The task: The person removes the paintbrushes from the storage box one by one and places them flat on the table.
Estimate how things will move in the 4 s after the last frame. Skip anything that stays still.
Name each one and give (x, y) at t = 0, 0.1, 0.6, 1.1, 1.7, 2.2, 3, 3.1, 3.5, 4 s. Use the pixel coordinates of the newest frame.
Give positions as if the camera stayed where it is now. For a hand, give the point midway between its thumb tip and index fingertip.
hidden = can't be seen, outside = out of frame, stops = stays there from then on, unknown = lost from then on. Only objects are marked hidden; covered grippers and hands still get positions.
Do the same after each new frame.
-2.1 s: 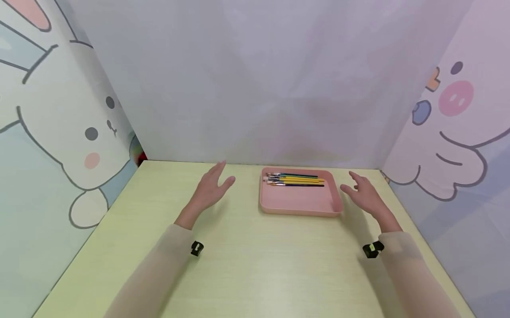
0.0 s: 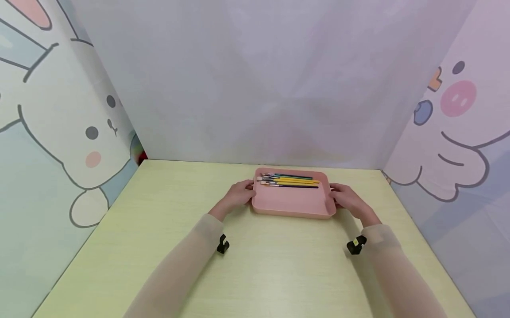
pink tray: (293, 193) (291, 194) (278, 196) (266, 200) (252, 204) (243, 205) (235, 205) stops
left hand: (255, 188) (253, 188) (240, 191) (227, 194) (212, 199) (202, 201) (194, 201) stops
right hand: (332, 190) (330, 191) (318, 194) (305, 197) (291, 201) (283, 202) (275, 200) (274, 199) (273, 200) (277, 199)

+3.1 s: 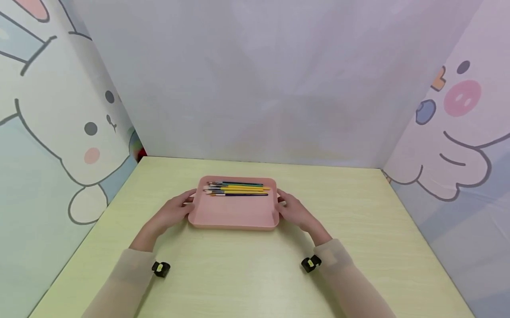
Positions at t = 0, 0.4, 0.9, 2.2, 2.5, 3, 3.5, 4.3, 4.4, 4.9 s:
left hand: (193, 198) (191, 199) (195, 200) (195, 205) stops
right hand: (275, 197) (273, 198) (278, 197) (255, 185) (248, 186) (240, 190) (236, 195) (232, 196) (231, 197) (226, 201)

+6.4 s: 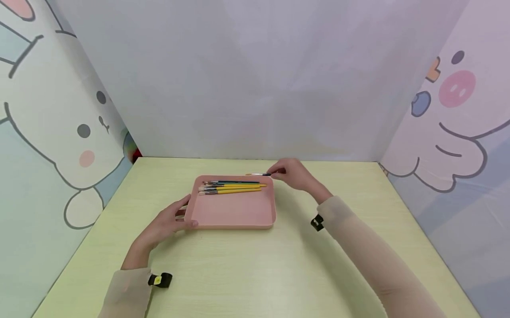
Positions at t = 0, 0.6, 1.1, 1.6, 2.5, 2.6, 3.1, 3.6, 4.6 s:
black-handled paintbrush: (270, 174) (307, 172) (317, 179) (315, 184) stops
right hand: (270, 176) (306, 174) (317, 180) (315, 185) (314, 187) (314, 187) (301, 177) (283, 171) (233, 177)

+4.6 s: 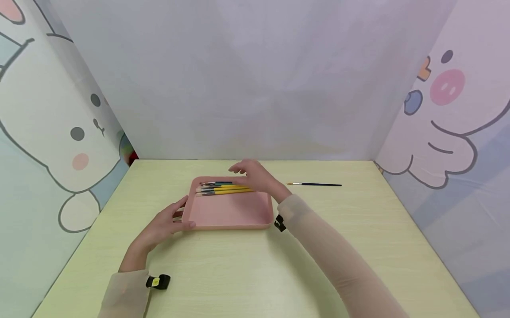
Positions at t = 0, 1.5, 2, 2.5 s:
right hand: (229, 177) (220, 196) stops

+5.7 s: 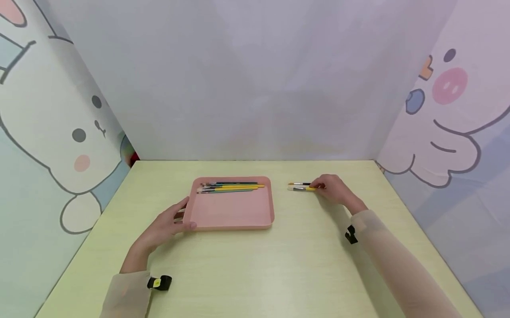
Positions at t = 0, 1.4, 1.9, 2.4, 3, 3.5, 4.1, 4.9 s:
right hand: (315, 190) (314, 188) (290, 177) (256, 173) (227, 180) (221, 190) (217, 194) (216, 197)

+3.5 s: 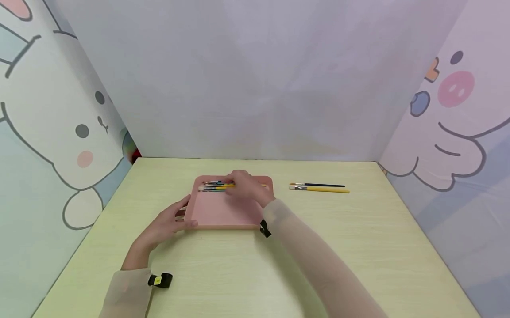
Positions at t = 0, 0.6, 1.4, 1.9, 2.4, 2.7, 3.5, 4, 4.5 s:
thin teal paintbrush: (224, 190) (224, 190) (222, 190) (224, 197) (224, 201) (226, 198) (264, 186) (296, 186) (311, 184)
right hand: (223, 189) (218, 193) (218, 196) (220, 200) (219, 203) (220, 199) (260, 188) (294, 188) (312, 187)

